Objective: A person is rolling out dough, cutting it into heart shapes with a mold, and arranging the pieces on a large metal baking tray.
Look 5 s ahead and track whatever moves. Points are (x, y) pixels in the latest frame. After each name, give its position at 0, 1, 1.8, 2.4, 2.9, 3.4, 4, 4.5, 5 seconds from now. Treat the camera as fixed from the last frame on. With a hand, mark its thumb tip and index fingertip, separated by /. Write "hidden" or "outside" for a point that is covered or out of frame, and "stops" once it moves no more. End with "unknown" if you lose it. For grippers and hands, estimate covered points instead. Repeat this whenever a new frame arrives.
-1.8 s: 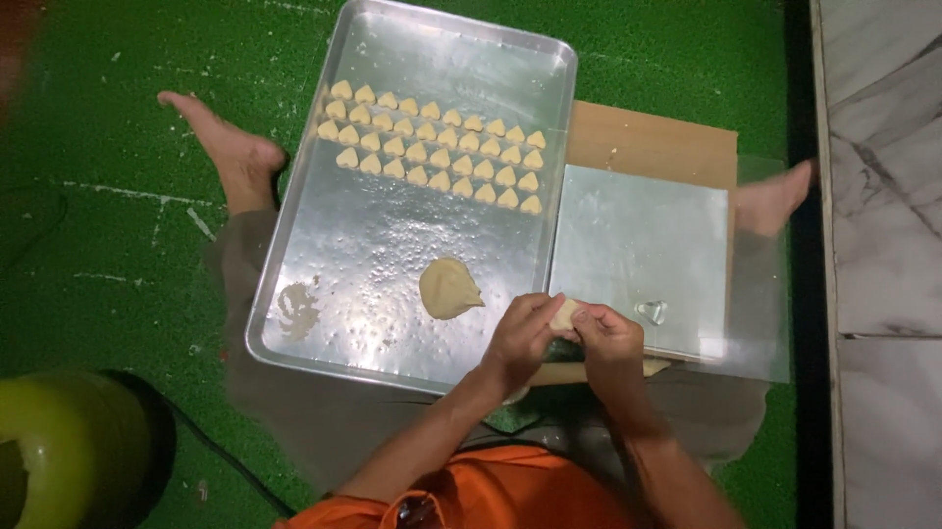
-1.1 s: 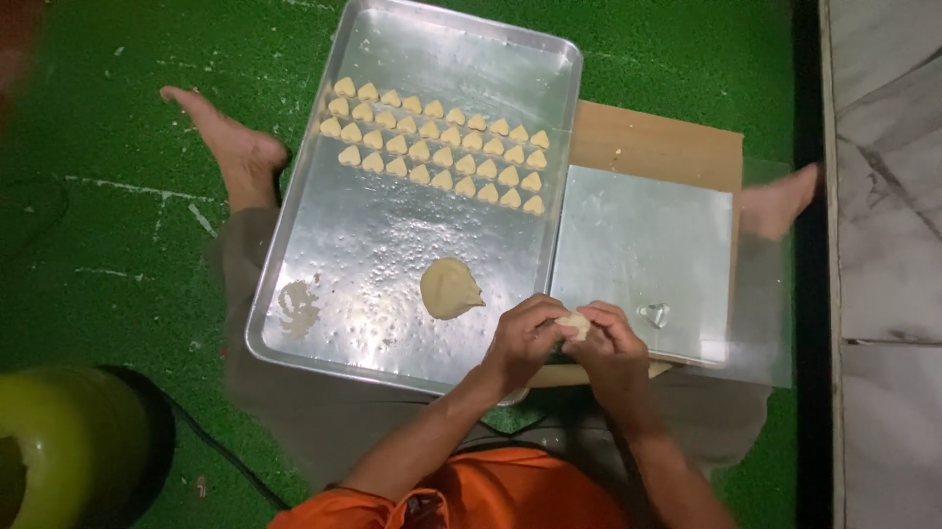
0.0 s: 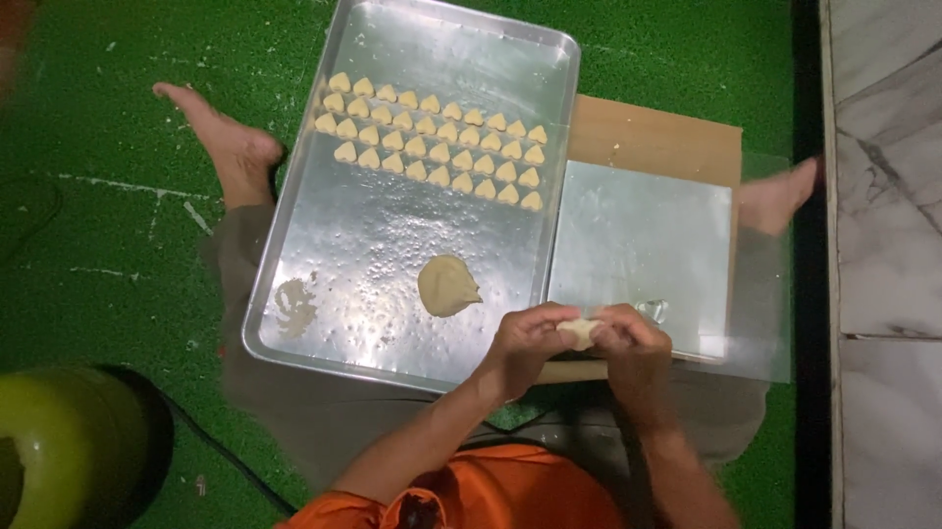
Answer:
small piece of pale dough: (580, 332) (575, 323) (554, 324) (576, 323) (581, 331) (582, 320) (595, 317) (592, 321) (591, 313)
left hand: (580, 337)/(580, 312) (573, 336)/(571, 311) (547, 316)/(550, 315) (565, 334)/(572, 318) (567, 340)/(579, 327) (567, 327)/(568, 307) (581, 331)/(582, 312) (586, 319)/(584, 337) (583, 316)/(590, 306)
right hand: (593, 327)/(594, 323) (575, 338)/(578, 319) (636, 315)/(633, 310) (574, 351)/(586, 319) (600, 340)/(586, 324) (587, 335)/(584, 311) (589, 333)/(596, 299) (598, 325)/(591, 314) (585, 327)/(605, 297)

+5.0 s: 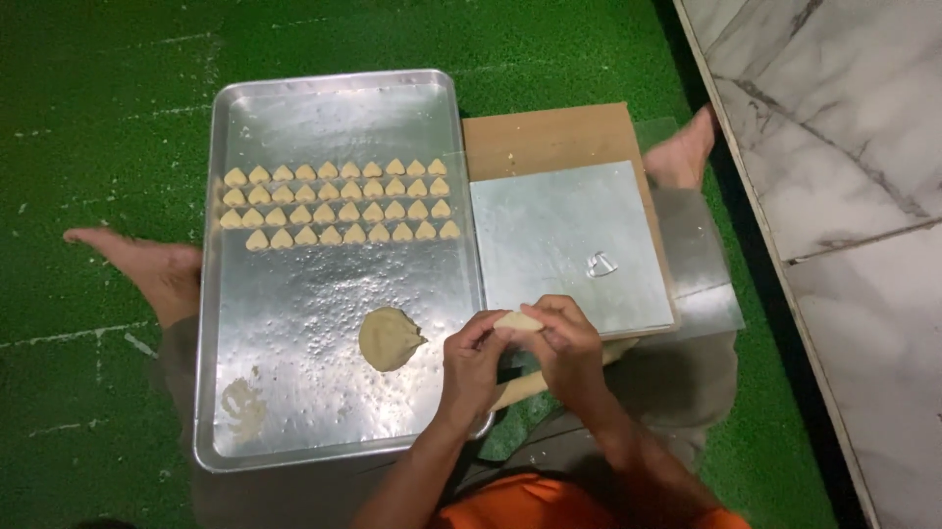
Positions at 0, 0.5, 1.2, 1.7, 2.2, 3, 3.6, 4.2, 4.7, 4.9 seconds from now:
left hand: (508, 327)/(514, 314) (514, 324)/(517, 302) (504, 320)/(507, 307) (513, 333)/(513, 308) (510, 328)/(510, 299) (501, 304)/(509, 311) (512, 308)/(515, 308) stops
right hand: (516, 336)/(525, 301) (535, 316)/(526, 302) (526, 317)/(527, 312) (521, 329)/(528, 313) (531, 323)/(535, 291) (526, 328)/(528, 303) (527, 321)/(540, 299) (533, 334)/(552, 300) (535, 312)/(535, 309) (515, 329)/(523, 299)

